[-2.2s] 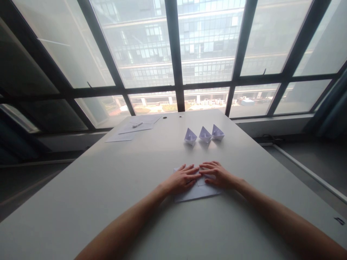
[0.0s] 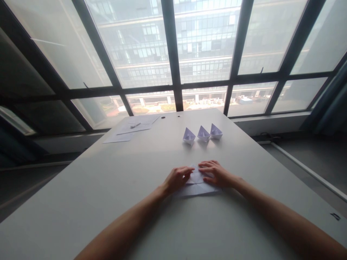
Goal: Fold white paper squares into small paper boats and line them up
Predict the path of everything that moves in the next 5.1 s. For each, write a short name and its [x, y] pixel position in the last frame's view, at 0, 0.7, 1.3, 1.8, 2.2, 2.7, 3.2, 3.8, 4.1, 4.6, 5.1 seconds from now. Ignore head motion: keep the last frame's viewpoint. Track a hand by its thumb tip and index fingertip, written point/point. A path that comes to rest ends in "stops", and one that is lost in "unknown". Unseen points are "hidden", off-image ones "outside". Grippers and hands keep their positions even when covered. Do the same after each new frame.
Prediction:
white folded paper sheet: [196, 181] [197, 182] [197, 181] [197, 182] [197, 182] [196, 183] [195, 186] [198, 188] stops
left hand: [190, 173]/[196, 170] [194, 181]/[200, 180] [191, 179]/[199, 173] [192, 182]/[197, 179] [192, 183]/[194, 181] [193, 183]/[194, 182] [189, 180]/[197, 181] [194, 189]/[202, 177] [195, 190]/[203, 177] [196, 190]/[201, 171] [194, 198]/[200, 171]
right hand: [204, 180]/[197, 171] [204, 179]/[197, 171] [204, 179]/[197, 171] [204, 180]/[197, 172] [204, 180]/[197, 172] [202, 184]/[194, 179] [203, 178]/[198, 178] [202, 182]/[201, 177] [201, 182]/[201, 179] [201, 179]/[199, 171] [201, 180]/[198, 170]

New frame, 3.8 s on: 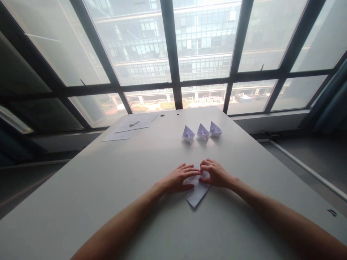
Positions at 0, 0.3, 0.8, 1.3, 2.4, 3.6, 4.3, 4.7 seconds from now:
white folded paper sheet: [197, 186] [198, 186] [198, 184] [199, 185] hidden [197, 176] stops
left hand: [193, 187]/[201, 175] [195, 187]/[203, 175] [195, 187]/[201, 169] [193, 196]/[199, 169] unknown
right hand: [201, 179]/[201, 175] [201, 180]/[200, 177] [200, 177]/[198, 169] [200, 177]/[197, 168] [210, 161]/[209, 155] [203, 183]/[197, 173] [205, 170]/[200, 168] [204, 170]/[201, 172]

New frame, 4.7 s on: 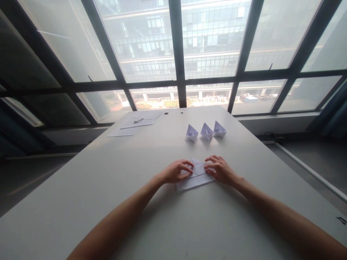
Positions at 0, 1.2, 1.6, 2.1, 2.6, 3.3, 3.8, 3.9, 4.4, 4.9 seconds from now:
white folded paper sheet: [198, 175] [203, 169] [204, 169] [203, 169] [203, 169] [201, 169] [201, 169] [201, 169] [200, 164] [199, 164]
left hand: [191, 175]/[195, 175] [201, 187]/[204, 170] [199, 185]/[204, 170] [199, 181]/[205, 171] [199, 179]/[205, 171] [197, 178]/[201, 167] [196, 179]/[202, 167] [196, 179]/[201, 167] [196, 171]/[202, 167] [195, 171]/[200, 167]
right hand: [207, 169]/[204, 171] [211, 166]/[207, 158] [214, 163]/[208, 160] [210, 166]/[208, 161] [209, 166]/[209, 162] [206, 173]/[203, 167] [205, 177]/[201, 167] [205, 176]/[202, 167] [206, 167]/[203, 168] [208, 169]/[202, 168]

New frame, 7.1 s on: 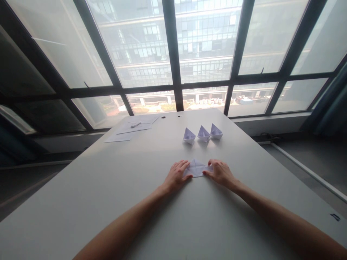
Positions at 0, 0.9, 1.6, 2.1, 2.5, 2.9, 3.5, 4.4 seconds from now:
white folded paper sheet: [197, 169] [198, 171] [198, 161] stops
left hand: [192, 175]/[191, 163] [191, 175]/[191, 164] [185, 164]/[182, 162] [184, 165]/[182, 166] [185, 167]/[184, 168] [185, 167]/[184, 168] [186, 167]/[185, 168] [182, 165]/[184, 162]
right hand: [205, 171]/[209, 166] [206, 174]/[211, 171] [208, 163]/[211, 165] stops

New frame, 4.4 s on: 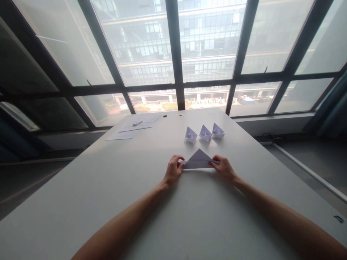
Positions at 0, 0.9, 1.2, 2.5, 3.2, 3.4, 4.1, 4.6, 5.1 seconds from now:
left hand: [183, 164]/[185, 161] [188, 164]/[189, 163] [189, 166]/[189, 163] [185, 163]/[186, 161] [185, 162]/[185, 160] [185, 162]/[186, 160] [184, 161]/[185, 160] [185, 162]/[186, 159] [188, 169]/[191, 165]
right hand: [209, 162]/[212, 164] [210, 161]/[212, 162] [210, 162]/[212, 163] [213, 159]/[215, 157] [211, 158]/[210, 160] [213, 157]/[214, 152] [211, 158]/[210, 157] [213, 158]/[211, 156] [216, 163]/[211, 159]

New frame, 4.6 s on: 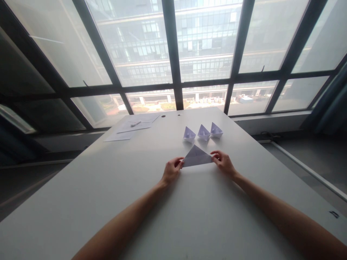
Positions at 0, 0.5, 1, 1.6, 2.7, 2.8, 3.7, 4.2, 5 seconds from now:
white folded paper sheet: [196, 157] [198, 166] [199, 167] [196, 164] [196, 171] [197, 171] [197, 171] [197, 171] [197, 168]
left hand: [184, 162]/[185, 159] [187, 168]/[190, 165] [189, 171]/[191, 171] [188, 172]/[191, 170] [193, 181]/[200, 170] [194, 182]/[200, 170] [194, 181]/[200, 170] [194, 182]/[201, 171] [194, 188]/[202, 175]
right hand: [212, 158]/[210, 155] [214, 162]/[210, 159] [213, 164]/[213, 165] [207, 167]/[205, 167] [203, 168]/[204, 157] [203, 169]/[203, 158] [203, 171]/[200, 161] [201, 175]/[197, 163] [203, 168]/[203, 158]

